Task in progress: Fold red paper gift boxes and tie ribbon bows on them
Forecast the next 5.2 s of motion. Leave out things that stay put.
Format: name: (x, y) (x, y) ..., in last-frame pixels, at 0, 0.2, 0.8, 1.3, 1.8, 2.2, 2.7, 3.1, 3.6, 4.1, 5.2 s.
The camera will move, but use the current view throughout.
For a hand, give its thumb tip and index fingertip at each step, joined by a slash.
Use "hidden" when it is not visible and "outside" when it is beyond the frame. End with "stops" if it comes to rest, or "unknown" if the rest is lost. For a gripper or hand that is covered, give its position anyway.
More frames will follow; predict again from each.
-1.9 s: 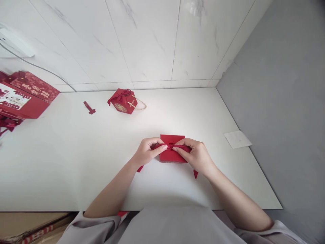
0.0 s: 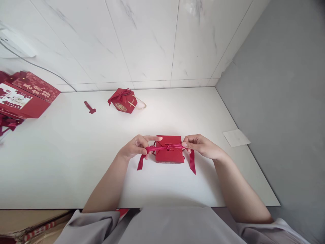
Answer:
left hand: (147, 153)/(146, 156) (150, 150)/(149, 154) (165, 144)/(165, 148) (164, 141)/(164, 145) (162, 144)/(164, 149) (163, 142)/(164, 145) (165, 140)/(163, 139) (165, 141)/(162, 137) (168, 142)/(168, 140) (170, 141)/(166, 142) (166, 146)/(167, 143)
right hand: (183, 144)/(187, 151) (183, 144)/(186, 151) (182, 146)/(176, 149) (177, 142)/(173, 147) (176, 144)/(170, 145) (175, 142)/(170, 141) (171, 141)/(177, 135) (171, 141)/(176, 140) (170, 140)/(171, 136) (170, 141)/(171, 142) (175, 146)/(169, 149)

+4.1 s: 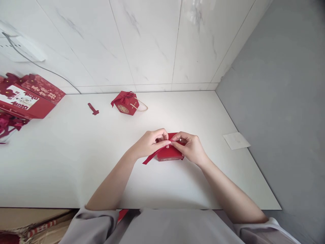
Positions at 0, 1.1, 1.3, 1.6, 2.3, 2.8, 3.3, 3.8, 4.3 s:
left hand: (171, 142)/(167, 143) (167, 147)/(168, 144) (165, 147)/(170, 147) (164, 147)/(169, 149) (166, 146)/(167, 151) (163, 147)/(162, 148) (162, 145)/(162, 149) (156, 146)/(155, 151) (161, 141)/(160, 137)
right hand: (171, 142)/(172, 143) (176, 147)/(170, 150) (177, 147)/(171, 150) (176, 147)/(172, 146) (172, 145)/(168, 144) (172, 145)/(170, 146) (174, 143)/(172, 145) (180, 138)/(181, 144) (180, 137)/(179, 140)

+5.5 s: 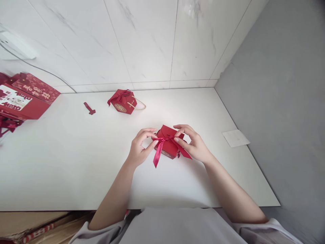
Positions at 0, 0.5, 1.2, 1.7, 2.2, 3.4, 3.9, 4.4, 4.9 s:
red paper gift box with satin ribbon and red cord handles: (168, 142) (168, 145) (171, 150) (170, 148) (169, 149) (167, 150) (167, 150) (166, 147) (163, 146)
left hand: (156, 141)/(157, 139) (158, 139)/(159, 135) (167, 148)/(168, 148) (166, 147)/(167, 146) (165, 149)/(166, 149) (158, 143)/(153, 151) (156, 142)/(154, 152) (159, 144)/(159, 152) (156, 141)/(147, 149)
right hand: (176, 138)/(176, 138) (173, 144)/(174, 148) (175, 139)/(177, 147) (172, 144)/(172, 149) (176, 140)/(179, 148) (176, 143)/(179, 151) (178, 142)/(179, 150) (168, 165)/(164, 162) (176, 151)/(178, 156)

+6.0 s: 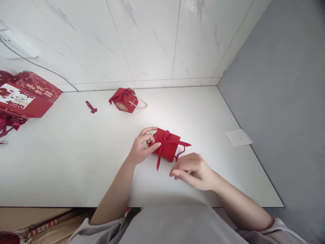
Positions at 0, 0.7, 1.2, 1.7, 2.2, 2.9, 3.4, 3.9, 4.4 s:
red paper gift box with satin ribbon and red cord handles: (165, 144) (164, 154) (166, 156) (167, 152) stops
left hand: (159, 143)/(152, 149) (156, 141)/(161, 151) (159, 145)/(155, 155) (163, 157)/(154, 153) (163, 156)/(154, 152) (165, 157)/(155, 152) (161, 143)/(157, 152) (163, 142)/(157, 152) (160, 139)/(157, 150)
right hand: (173, 170)/(176, 179) (174, 145)/(173, 148) (171, 150)/(177, 159) (176, 145)/(178, 148) (175, 151)/(173, 151) (179, 145)/(179, 151) (176, 148)/(174, 152) (177, 148)/(180, 158) (194, 162)/(198, 167)

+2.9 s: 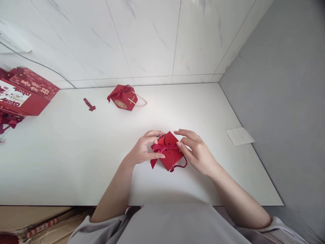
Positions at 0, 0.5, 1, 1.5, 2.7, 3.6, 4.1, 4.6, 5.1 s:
red paper gift box with satin ribbon and red cord handles: (168, 150) (169, 150) (169, 150) (168, 151) (168, 148) (175, 149) (178, 149) stops
left hand: (165, 156)/(154, 151) (161, 142)/(156, 152) (163, 141)/(157, 151) (160, 138)/(157, 149) (154, 148)/(154, 152) (164, 149)/(163, 157) (164, 147)/(162, 150) (178, 147)/(177, 146) (176, 147)/(175, 146)
right hand: (179, 145)/(179, 150) (176, 148)/(174, 151) (177, 147)/(181, 158) (195, 161)/(199, 167) (178, 141)/(178, 148) (182, 138)/(186, 148) (185, 134)/(188, 146) (182, 139)/(185, 146) (182, 139)/(188, 144)

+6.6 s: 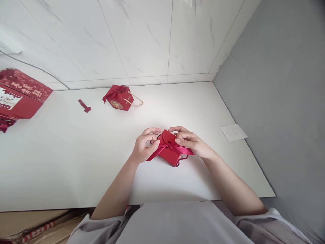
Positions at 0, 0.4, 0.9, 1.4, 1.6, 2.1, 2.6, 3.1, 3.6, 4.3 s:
red paper gift box with satin ribbon and red cord handles: (170, 148) (170, 146) (167, 147) (164, 146) (164, 145) (164, 145) (165, 145) (165, 145) (165, 145) (165, 142)
right hand: (176, 138)/(183, 147) (180, 134)/(178, 134) (177, 150)/(182, 148) (173, 149)/(176, 144) (175, 143)/(176, 144) (176, 144)/(178, 145) (177, 145)/(183, 154) (176, 151)/(185, 157) (179, 153)/(184, 158) (179, 145)/(175, 146)

